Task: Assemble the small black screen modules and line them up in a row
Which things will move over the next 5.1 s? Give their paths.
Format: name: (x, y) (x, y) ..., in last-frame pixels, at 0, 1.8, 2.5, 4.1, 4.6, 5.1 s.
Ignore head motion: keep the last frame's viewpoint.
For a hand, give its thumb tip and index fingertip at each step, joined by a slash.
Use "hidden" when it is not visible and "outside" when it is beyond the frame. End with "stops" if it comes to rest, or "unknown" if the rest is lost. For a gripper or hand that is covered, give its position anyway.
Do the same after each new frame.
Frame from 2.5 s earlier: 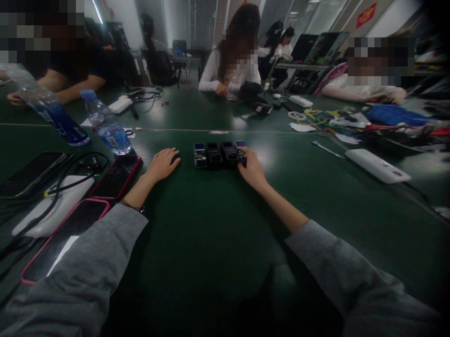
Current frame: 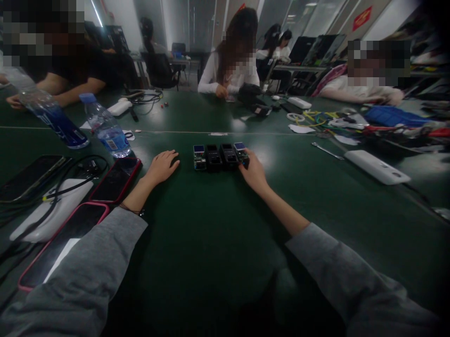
green circuit board with small screen: (241, 154) (410, 230) (410, 230) (410, 230) hidden hidden
right hand: (240, 164)/(243, 149) (326, 184)/(332, 163) (227, 160)/(231, 152) unknown

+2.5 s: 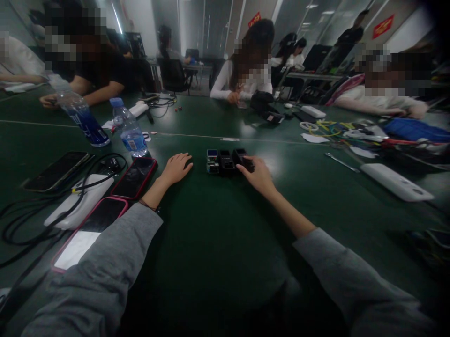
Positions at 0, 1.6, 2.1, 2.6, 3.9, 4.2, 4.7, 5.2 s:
black module casing: (243, 161) hidden hidden hidden (215, 192) stops

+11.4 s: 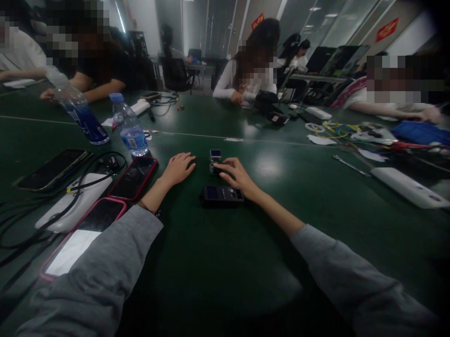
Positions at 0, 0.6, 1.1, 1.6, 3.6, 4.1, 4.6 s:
green circuit board with small screen: (216, 161) (222, 161) (225, 162) (231, 162) hidden (334, 195) (245, 165)
black module casing: hidden hidden hidden hidden hidden (333, 199) (244, 169)
right hand: (222, 171)/(216, 162) (230, 166)/(231, 160) (230, 163)/(233, 162) (243, 158)/(237, 160) unknown

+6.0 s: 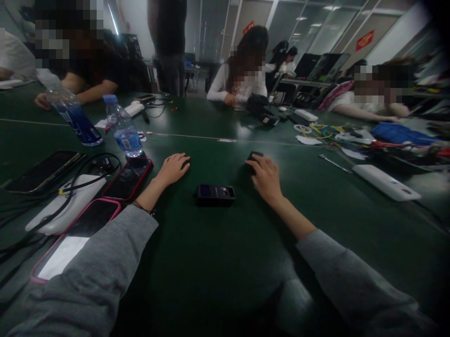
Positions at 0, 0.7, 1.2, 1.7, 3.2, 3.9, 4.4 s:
black module casing: (255, 162) (256, 164) (257, 167) (257, 167) (268, 163) (275, 150) (242, 160)
black module casing: (215, 195) (215, 195) (213, 193) (219, 164) (209, 158) (209, 146) (228, 160)
left hand: (188, 164)/(189, 158) (188, 164)/(189, 158) (188, 164)/(189, 157) (188, 164)/(189, 157) (219, 171)/(218, 154) (218, 162)/(218, 139) (237, 172)/(241, 152)
right hand: (254, 174)/(243, 162) (249, 169)/(248, 167) (218, 204)/(211, 183) (215, 175)/(223, 158) (262, 171)/(271, 155) (264, 163)/(279, 142) (241, 169)/(247, 152)

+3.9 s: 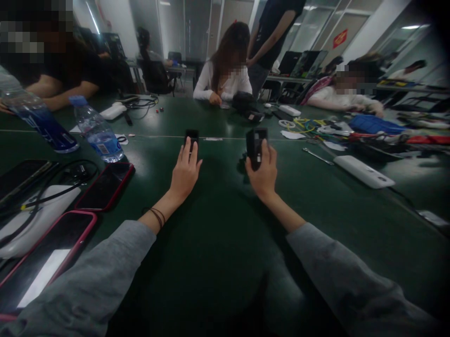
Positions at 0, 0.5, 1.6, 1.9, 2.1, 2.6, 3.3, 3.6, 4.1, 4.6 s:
black module casing: (257, 147) (226, 159) stops
black module casing: (191, 146) (213, 159) (209, 159) stops
left hand: (201, 162)/(200, 139) (222, 171)/(225, 151) (215, 169)/(216, 159) (214, 168)/(216, 160) (212, 168)/(216, 160) (212, 167)/(215, 160) (181, 153)/(183, 147) (185, 154)/(185, 147) stops
right hand: (248, 160)/(261, 138) (226, 168)/(231, 150) (226, 167)/(223, 156) (229, 163)/(224, 158) (230, 162)/(223, 158) (230, 162)/(224, 158) (218, 173)/(211, 161) (217, 175)/(211, 160) stops

